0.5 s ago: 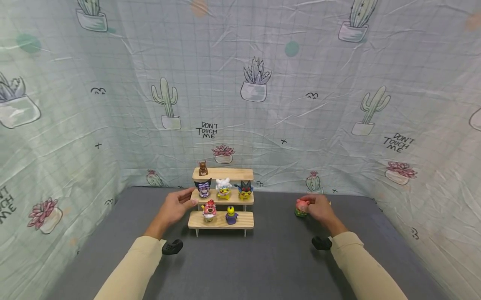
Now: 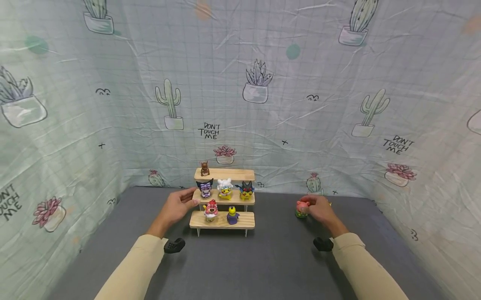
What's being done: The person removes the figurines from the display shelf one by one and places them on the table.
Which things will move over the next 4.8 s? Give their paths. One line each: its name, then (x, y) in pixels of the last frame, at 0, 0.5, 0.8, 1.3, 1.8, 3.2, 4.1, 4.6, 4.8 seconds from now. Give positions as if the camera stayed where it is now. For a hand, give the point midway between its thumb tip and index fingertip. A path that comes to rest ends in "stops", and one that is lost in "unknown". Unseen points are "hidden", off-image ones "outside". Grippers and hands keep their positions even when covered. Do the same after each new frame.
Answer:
small brown figurine: (204, 168) (204, 168) (204, 168) (204, 168) (204, 168) (204, 168) (205, 170) (209, 167) (215, 165)
right hand: (300, 206) (298, 195) (292, 182) (268, 169) (246, 165) (206, 162) (200, 168) (205, 165) (211, 162)

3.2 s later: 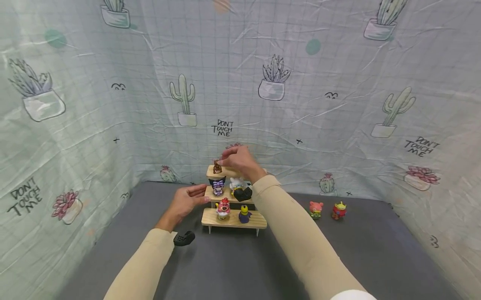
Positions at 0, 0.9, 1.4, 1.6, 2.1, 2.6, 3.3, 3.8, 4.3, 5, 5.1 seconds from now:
small brown figurine: (217, 167) (218, 167) (222, 165) (228, 163) (246, 163) (260, 166) (278, 174) (284, 178) (287, 184) (289, 191) (289, 192)
right hand: (218, 159) (213, 165) (218, 163) (224, 161) (242, 159) (258, 161) (275, 170) (281, 175) (284, 180) (287, 188) (287, 189)

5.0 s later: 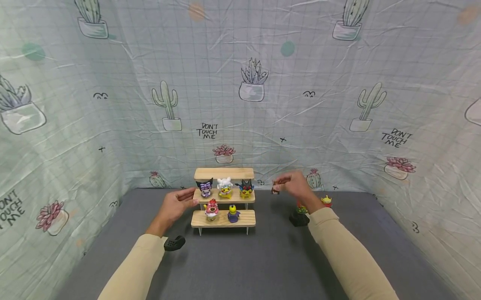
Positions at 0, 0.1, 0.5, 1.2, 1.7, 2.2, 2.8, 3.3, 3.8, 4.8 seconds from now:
small brown figurine: (275, 188) (275, 189) (276, 193) (277, 200) (274, 204) (273, 205) (273, 207) stops
right hand: (273, 185) (273, 187) (273, 190) (274, 197) (272, 202) (271, 204) (271, 206) (270, 207) (271, 202) (265, 194)

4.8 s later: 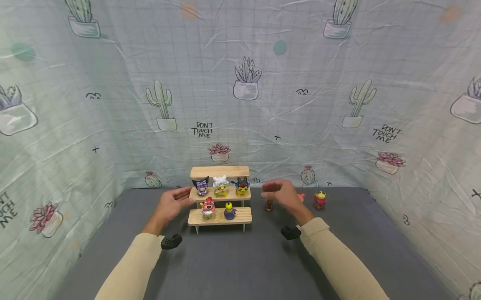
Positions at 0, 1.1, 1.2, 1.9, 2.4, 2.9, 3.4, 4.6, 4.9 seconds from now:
black and yellow figurine: (242, 186) (242, 186) (242, 186) (243, 187) (253, 187) (265, 190) (276, 193) (296, 201) (301, 202)
right hand: (260, 191) (239, 187) (237, 188) (240, 186) (249, 187) (261, 191) (273, 193) (295, 201) (300, 202)

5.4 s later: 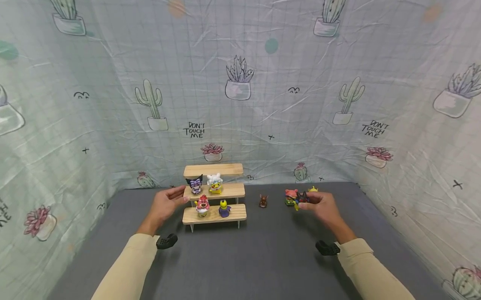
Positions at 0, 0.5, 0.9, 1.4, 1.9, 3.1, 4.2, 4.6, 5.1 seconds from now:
black and yellow figurine: (301, 201) (308, 204) (312, 206) (317, 207) (320, 206) (326, 209) (326, 210) stops
right hand: (300, 200) (306, 203) (311, 205) (315, 207) (317, 207) (324, 209) (325, 211) (325, 214) (326, 215)

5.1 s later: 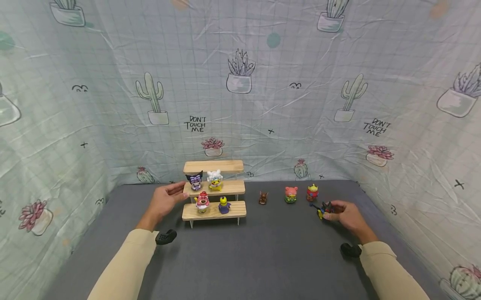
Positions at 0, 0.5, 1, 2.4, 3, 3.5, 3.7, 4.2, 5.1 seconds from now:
right hand: (324, 213) (333, 205) (327, 195) (287, 194) (274, 193) (263, 192) (256, 191) (243, 188) (223, 181)

